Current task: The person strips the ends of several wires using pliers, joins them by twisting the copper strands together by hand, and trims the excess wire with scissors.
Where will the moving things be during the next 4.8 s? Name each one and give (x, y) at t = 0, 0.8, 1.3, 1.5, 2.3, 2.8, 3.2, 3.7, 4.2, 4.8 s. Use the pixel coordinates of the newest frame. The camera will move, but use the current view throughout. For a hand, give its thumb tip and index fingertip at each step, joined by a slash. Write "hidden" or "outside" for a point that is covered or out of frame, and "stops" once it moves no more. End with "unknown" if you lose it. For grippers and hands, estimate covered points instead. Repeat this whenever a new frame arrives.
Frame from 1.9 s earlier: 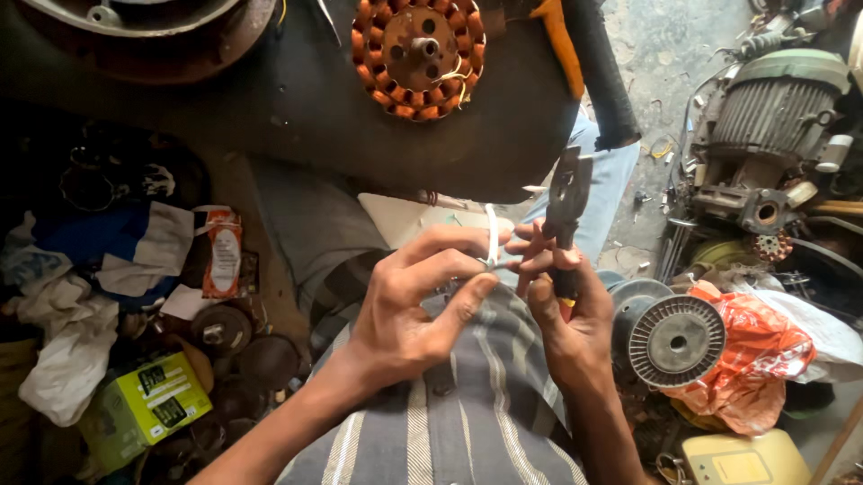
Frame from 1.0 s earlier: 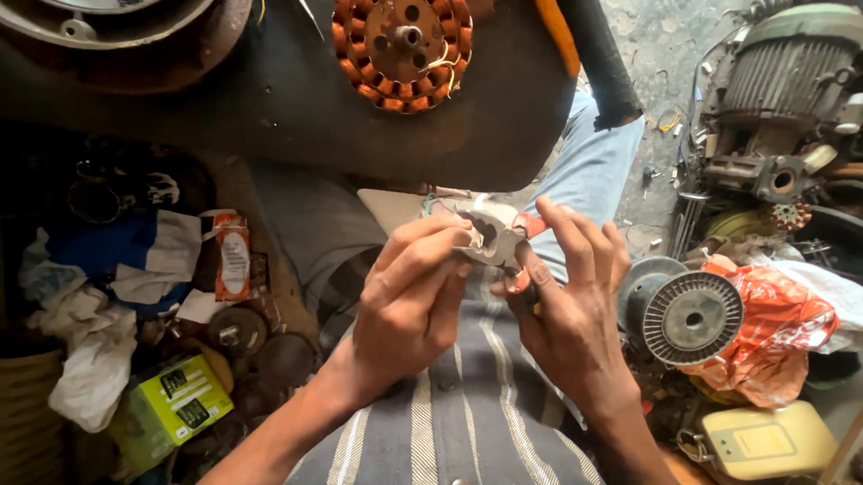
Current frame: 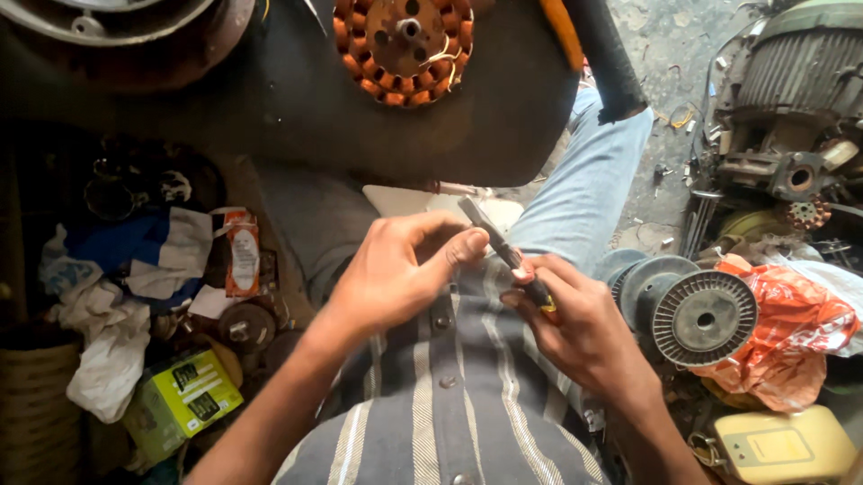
pliers with red and black handles: (516, 264) (533, 253) (535, 277) (536, 285) (528, 263) (523, 248) (522, 266) (527, 302) (519, 276) (541, 269)
white cable with coloured inner wires: (483, 244) (485, 241) (489, 253) (481, 247) (480, 230) (480, 233) (479, 247) (498, 275) (475, 245) (485, 261)
left hand: (477, 242)/(473, 239) (480, 258)/(496, 260) (466, 276)/(487, 267) (471, 286)/(491, 281) (473, 243)/(461, 250) (467, 241)/(488, 234) (464, 261)/(480, 256) (478, 288)/(493, 300) (471, 255)/(466, 261) (471, 286)/(480, 276)
right hand: (511, 299)/(513, 270) (548, 296)/(539, 249) (533, 310)/(540, 282) (535, 334)/(531, 317) (533, 306)/(535, 294) (520, 284)/(533, 238) (520, 296)/(531, 267) (570, 344)/(554, 374) (516, 316)/(530, 295) (561, 293)/(553, 261)

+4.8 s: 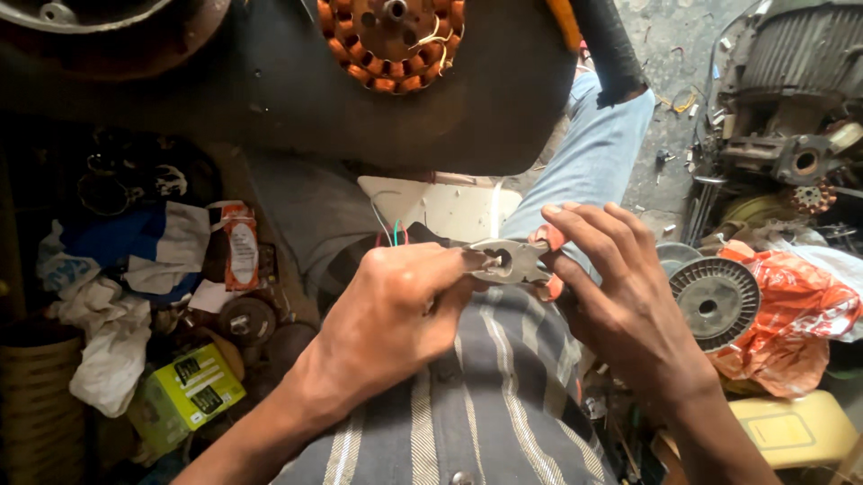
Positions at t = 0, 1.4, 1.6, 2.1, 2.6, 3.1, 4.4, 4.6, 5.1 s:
pliers with red and black handles: (539, 264) (530, 270) (548, 267) (564, 289) (561, 296) (552, 294) (548, 263) (527, 254) (517, 258)
white cable with coloured inner wires: (480, 260) (487, 249) (495, 259) (518, 254) (503, 257) (495, 248) (479, 238) (485, 236) (473, 241)
left hand: (466, 286)/(476, 276) (486, 262)/(478, 264) (478, 284)/(479, 269) (486, 302)/(505, 276) (481, 300)/(502, 277) (474, 298)/(494, 273) (467, 256)/(482, 256) (467, 253)/(483, 245) (449, 264)/(473, 246)
right hand: (561, 289)/(552, 256) (519, 310)/(526, 276) (549, 296)/(555, 254) (568, 286)/(568, 264) (561, 303)/(569, 266) (549, 311)/(558, 291) (523, 295)/(531, 251) (508, 294)/(524, 255) (509, 284)/(522, 258)

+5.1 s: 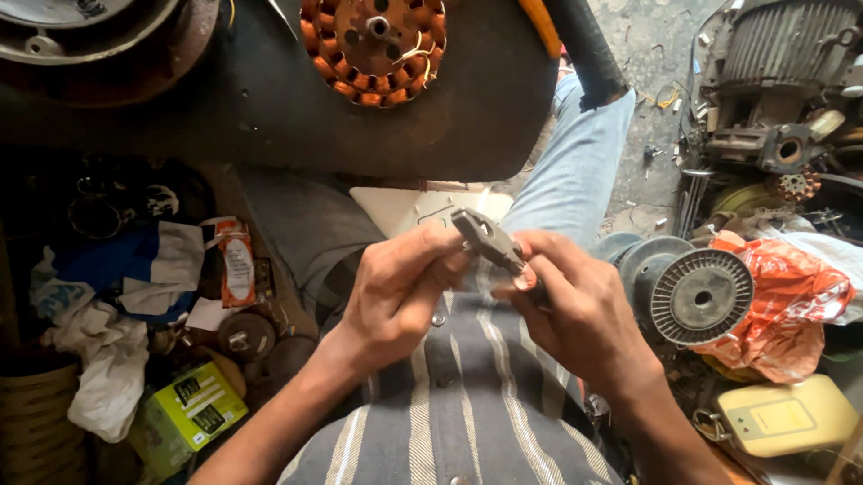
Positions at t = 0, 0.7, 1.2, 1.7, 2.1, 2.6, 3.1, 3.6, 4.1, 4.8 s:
pliers with red and black handles: (510, 259) (541, 231) (526, 217) (529, 215) (530, 224) (535, 253) (736, 221) (557, 181) (549, 159) (553, 214)
white cable with coloured inner wires: (464, 244) (482, 244) (497, 192) (488, 182) (494, 202) (483, 246) (453, 262) (472, 237) (477, 211) (483, 206)
left hand: (442, 268)/(464, 249) (459, 270)/(451, 287) (494, 201)/(502, 167) (507, 185)/(490, 197) (492, 207)/(510, 223) (477, 267)/(505, 253) (445, 294)/(461, 294) (452, 252)/(471, 282) (462, 216)/(486, 236) (486, 221)/(482, 221)
right hand: (503, 284)/(514, 258) (530, 270)/(518, 275) (505, 250)/(496, 253) (513, 244)/(524, 231) (516, 267)/(521, 246) (527, 269)/(546, 241) (715, 238)/(671, 256) (515, 247)/(508, 203) (487, 215)/(501, 183) (595, 258)/(570, 214)

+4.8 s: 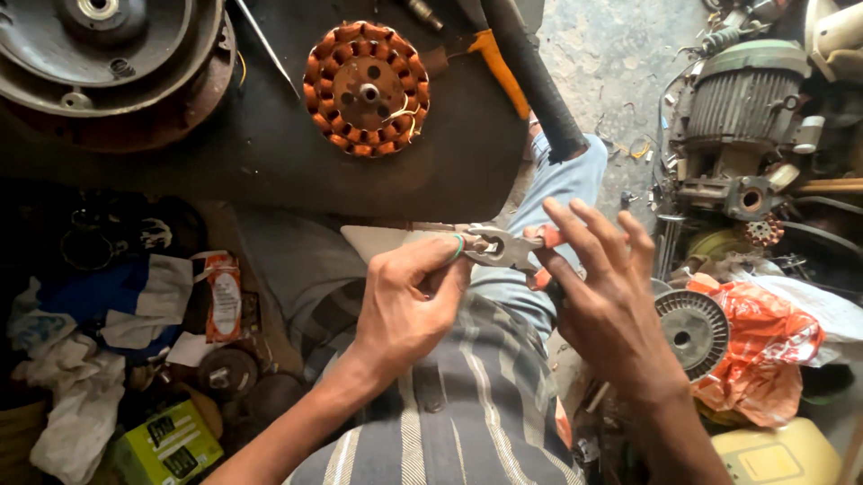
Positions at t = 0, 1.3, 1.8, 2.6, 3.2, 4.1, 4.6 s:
pliers with red and black handles: (529, 253) (525, 261) (522, 255) (532, 260) (542, 290) (544, 298) (527, 292)
white cable with coloured inner wires: (464, 244) (480, 235) (477, 228) (485, 239) (494, 287) (480, 259) (487, 254)
left hand: (466, 257)/(463, 257) (485, 244)/(464, 268) (492, 241)/(463, 257) (494, 234)/(489, 225) (492, 291)/(505, 293) (489, 301)/(497, 288) (482, 292)/(484, 300)
right hand: (567, 296)/(543, 254) (512, 297)/(503, 296) (502, 286)/(499, 283) (522, 293)/(530, 274) (551, 302)/(545, 271) (570, 327)/(552, 298) (568, 343)/(540, 311)

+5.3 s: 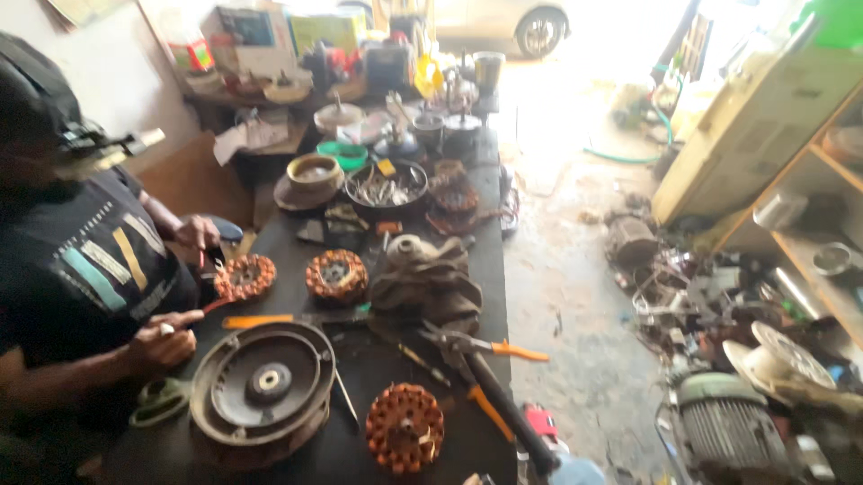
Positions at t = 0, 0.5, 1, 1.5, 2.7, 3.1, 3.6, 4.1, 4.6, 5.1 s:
pliers with red and black handles: (520, 460) (519, 456) (514, 454) (517, 465) outside (522, 478) (526, 473) outside (524, 476) (511, 467)
white cable with coloured inner wires: hidden hidden hidden (486, 438) (485, 449) (495, 444) (505, 439) (500, 451) (488, 454) (478, 444)
left hand: (483, 447)/(478, 426) (490, 446)/(481, 451) (493, 447)/(478, 454) (500, 464)/(483, 453) (485, 467)/(469, 459) (499, 456)/(475, 454) (514, 459)/(488, 453) (499, 472)/(499, 460) (481, 456)/(497, 469) (485, 460)/(485, 458)
right hand: (524, 433)/(504, 393) outside/(527, 472) outside/(527, 476) outside outside outside outside outside outside outside/(521, 477)

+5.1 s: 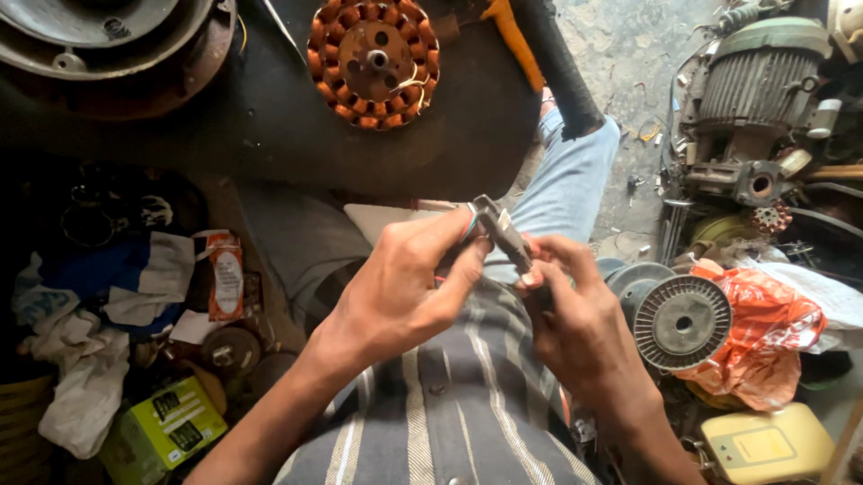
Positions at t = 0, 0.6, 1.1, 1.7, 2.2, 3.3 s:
pliers with red and black handles: (520, 260) (543, 283) (536, 270) (516, 307) (476, 327) (323, 189)
white cable with coloured inner wires: (475, 226) (494, 242) (492, 223) (476, 265) (437, 290) (402, 340)
left hand: (482, 248)/(482, 244) (501, 259)/(507, 267) (509, 256)/(470, 252) (496, 308)/(456, 294) (447, 310)/(445, 311) (409, 365)/(427, 349)
right hand: (523, 289)/(525, 256) (540, 327)/(519, 318) (523, 310)/(520, 310) (529, 335)/(515, 337) (536, 322)/(529, 309) (417, 171)/(432, 166)

